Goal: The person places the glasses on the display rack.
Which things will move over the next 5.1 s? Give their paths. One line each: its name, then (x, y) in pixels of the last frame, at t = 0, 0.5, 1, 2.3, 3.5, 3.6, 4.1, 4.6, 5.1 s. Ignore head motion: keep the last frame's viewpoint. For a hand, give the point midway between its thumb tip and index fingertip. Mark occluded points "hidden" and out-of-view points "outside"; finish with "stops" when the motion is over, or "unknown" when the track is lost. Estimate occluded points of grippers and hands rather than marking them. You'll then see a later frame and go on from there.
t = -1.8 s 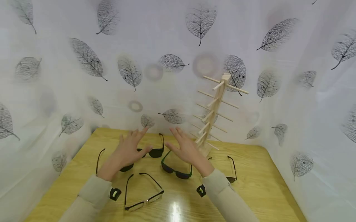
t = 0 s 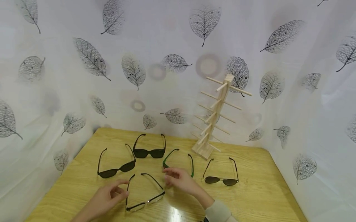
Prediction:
clear-lens eyeglasses with black frame: (147, 202) (147, 202) (147, 202) (147, 201) (165, 179) (167, 177) (177, 170) (181, 165) (186, 159)
left hand: (129, 188) (128, 195) (129, 197) (130, 194) (150, 167) (153, 164) (164, 155) (169, 149) (175, 143)
right hand: (163, 175) (161, 181) (159, 185) (158, 187) (179, 171) (181, 169) (192, 165) (198, 163) (203, 159)

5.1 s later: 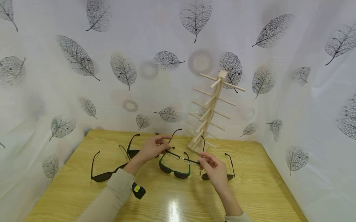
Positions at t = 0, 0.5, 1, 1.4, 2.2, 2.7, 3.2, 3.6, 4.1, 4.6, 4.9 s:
clear-lens eyeglasses with black frame: (182, 158) (188, 150) (192, 147) (194, 143) (195, 140) stops
left hand: (170, 143) (179, 135) (183, 131) (187, 129) (188, 128) (189, 129) (189, 129) (189, 129) (185, 129) (174, 134) (171, 141)
right hand: (199, 157) (205, 153) (208, 148) (210, 146) (210, 141) (210, 142) (210, 141) (210, 141) (211, 142) (210, 149) (203, 153)

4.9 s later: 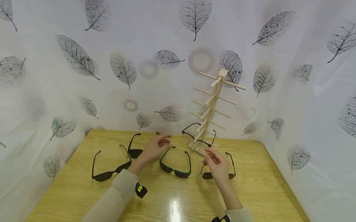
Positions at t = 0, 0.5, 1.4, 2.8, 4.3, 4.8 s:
green-framed sunglasses: (174, 170) (174, 170) (174, 170) (173, 169) (173, 155) (179, 149)
left hand: (171, 141) (164, 150) (162, 158) (162, 159) (160, 144) (167, 137)
right hand: (204, 152) (194, 159) (189, 166) (188, 167) (190, 152) (197, 149)

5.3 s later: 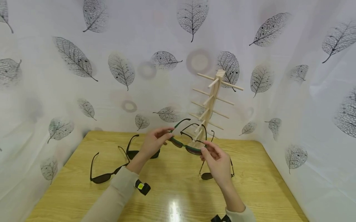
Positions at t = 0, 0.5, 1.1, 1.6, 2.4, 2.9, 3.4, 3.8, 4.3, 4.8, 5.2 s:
green-framed sunglasses: (184, 146) (188, 142) (191, 137) (195, 134) (197, 130) stops
left hand: (173, 132) (178, 129) (182, 123) (185, 121) (188, 119) stops
right hand: (202, 146) (206, 143) (209, 140) (211, 136) (214, 133) stops

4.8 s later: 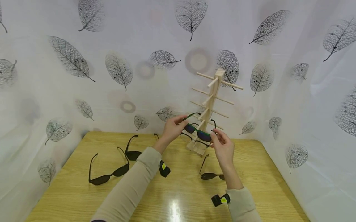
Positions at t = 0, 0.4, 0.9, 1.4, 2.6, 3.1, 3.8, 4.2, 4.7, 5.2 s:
left hand: (188, 118) (186, 119) (177, 124) (156, 128) (116, 149) (95, 161) (87, 172) (89, 174) (91, 177) (92, 177)
right hand: (212, 131) (213, 131) (213, 137) (193, 144) (154, 155) (145, 157) (135, 160) (132, 161) (127, 164) (126, 163)

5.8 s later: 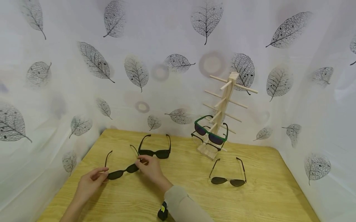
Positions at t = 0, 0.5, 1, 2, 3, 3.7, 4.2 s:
slim black oval sunglasses: (125, 170) (122, 169) (127, 163) (150, 151) (167, 141) (178, 135) (190, 131)
left hand: (107, 171) (104, 169) (110, 159) (135, 145) (153, 129) (165, 121) (178, 117)
right hand: (136, 160) (133, 159) (138, 154) (164, 147) (183, 140) (194, 136) (208, 135)

